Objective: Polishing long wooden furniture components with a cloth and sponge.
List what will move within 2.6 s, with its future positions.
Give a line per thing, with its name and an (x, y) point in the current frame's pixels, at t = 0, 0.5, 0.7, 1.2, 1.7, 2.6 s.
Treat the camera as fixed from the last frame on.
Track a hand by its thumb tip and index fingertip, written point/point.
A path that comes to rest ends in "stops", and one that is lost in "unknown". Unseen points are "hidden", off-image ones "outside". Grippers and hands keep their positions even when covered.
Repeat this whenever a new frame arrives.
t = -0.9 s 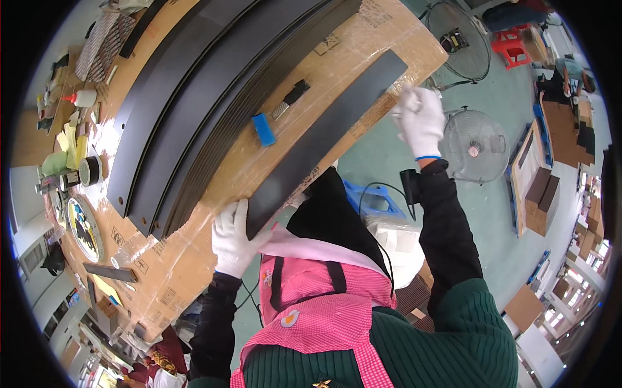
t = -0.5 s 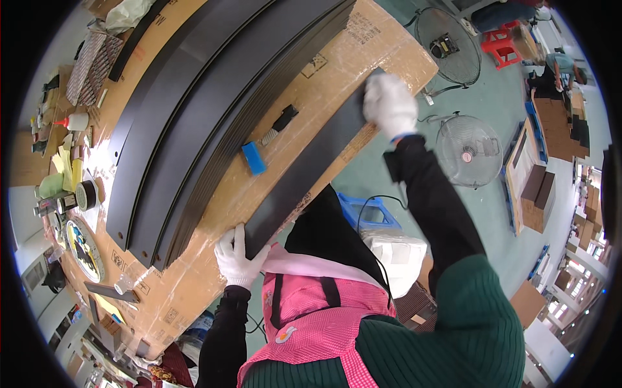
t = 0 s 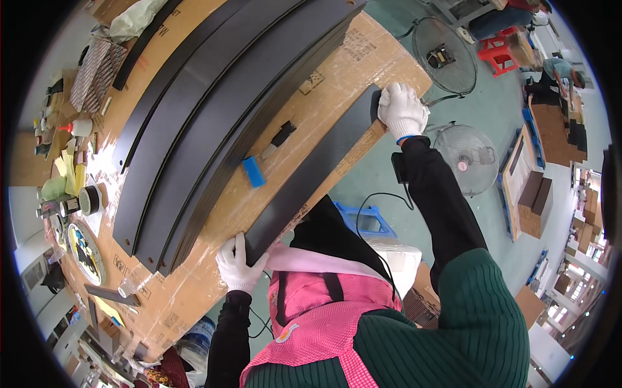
white polishing cloth with dark sponge pad: (412, 109) (404, 103) (367, 157) (360, 161) (353, 170) (327, 209)
right hand: (380, 98)/(384, 97) (365, 86)/(370, 84) (334, 147)/(339, 144) (324, 162)/(330, 158) (329, 162)/(334, 164) (300, 211)/(296, 208)

